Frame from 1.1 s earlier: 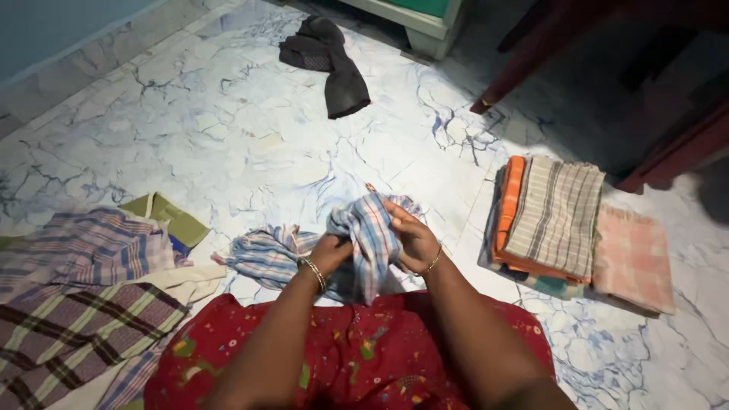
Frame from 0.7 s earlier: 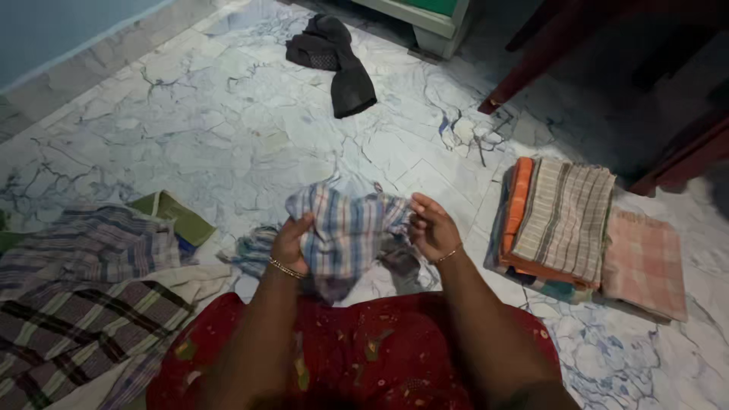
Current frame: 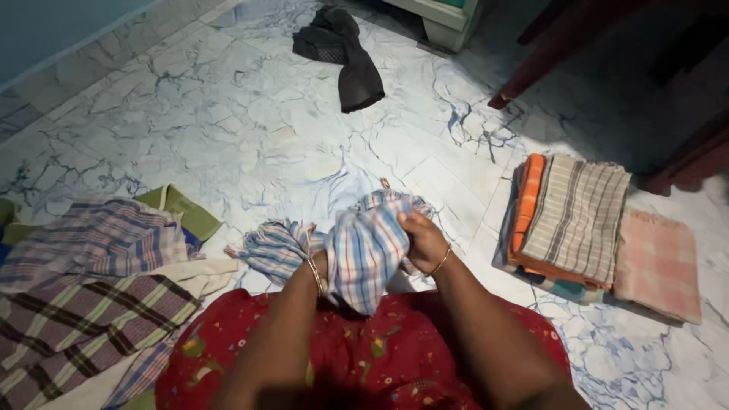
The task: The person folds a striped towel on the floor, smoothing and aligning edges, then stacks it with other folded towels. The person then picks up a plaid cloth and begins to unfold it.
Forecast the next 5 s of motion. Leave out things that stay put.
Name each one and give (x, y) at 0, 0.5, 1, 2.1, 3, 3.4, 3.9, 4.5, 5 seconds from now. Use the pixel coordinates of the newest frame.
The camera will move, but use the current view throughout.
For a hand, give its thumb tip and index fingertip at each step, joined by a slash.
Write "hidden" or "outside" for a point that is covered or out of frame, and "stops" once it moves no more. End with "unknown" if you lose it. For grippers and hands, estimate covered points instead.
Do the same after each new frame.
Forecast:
blue and white striped towel: (359, 251) (354, 244) (356, 178) (373, 132) (362, 174) (366, 204) (379, 159) (375, 149) (370, 154)
left hand: (356, 233)/(369, 224) (347, 233)/(349, 224) (172, 127)/(153, 125) (191, 167)/(185, 146) (245, 218)/(244, 219) (123, 224)/(137, 198) (214, 17)/(213, 23) (285, 184)/(289, 186) (363, 232)/(363, 229)
right hand: (399, 213)/(386, 209) (411, 210)/(396, 201) (558, 128)/(559, 129) (575, 124)/(567, 124) (485, 210)/(484, 212) (613, 153)/(614, 156) (590, 60)/(588, 56) (436, 214)/(429, 211) (376, 246)/(368, 215)

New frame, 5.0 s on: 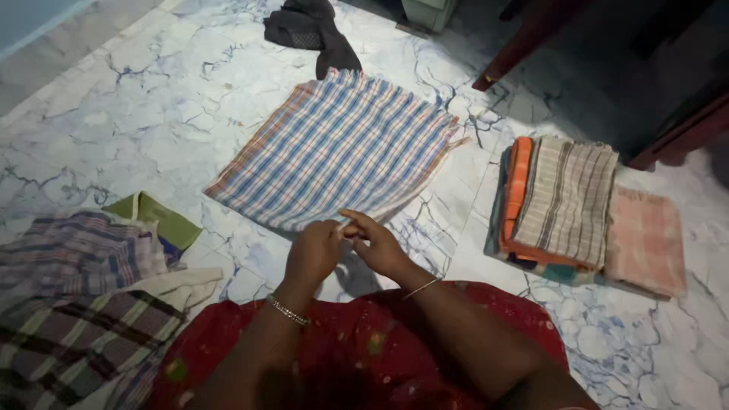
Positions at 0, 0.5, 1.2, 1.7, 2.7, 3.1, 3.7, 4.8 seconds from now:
blue and white striped towel: (339, 150) (331, 167) (311, 180) (311, 182) (357, 200) (370, 230) (360, 98) (357, 181)
left hand: (336, 234)/(337, 230) (238, 219)/(246, 221) (152, 230)/(131, 227) (136, 226)/(126, 230) (181, 243)/(165, 239) (135, 182)/(133, 189) (134, 147)/(136, 138) (262, 301)/(247, 301)
right hand: (352, 246)/(342, 215) (371, 243)/(370, 215) (408, 211)/(407, 187) (398, 231)/(387, 217) (568, 180)/(563, 171) (583, 143)/(584, 140) (575, 89)/(565, 82) (478, 244)/(480, 245)

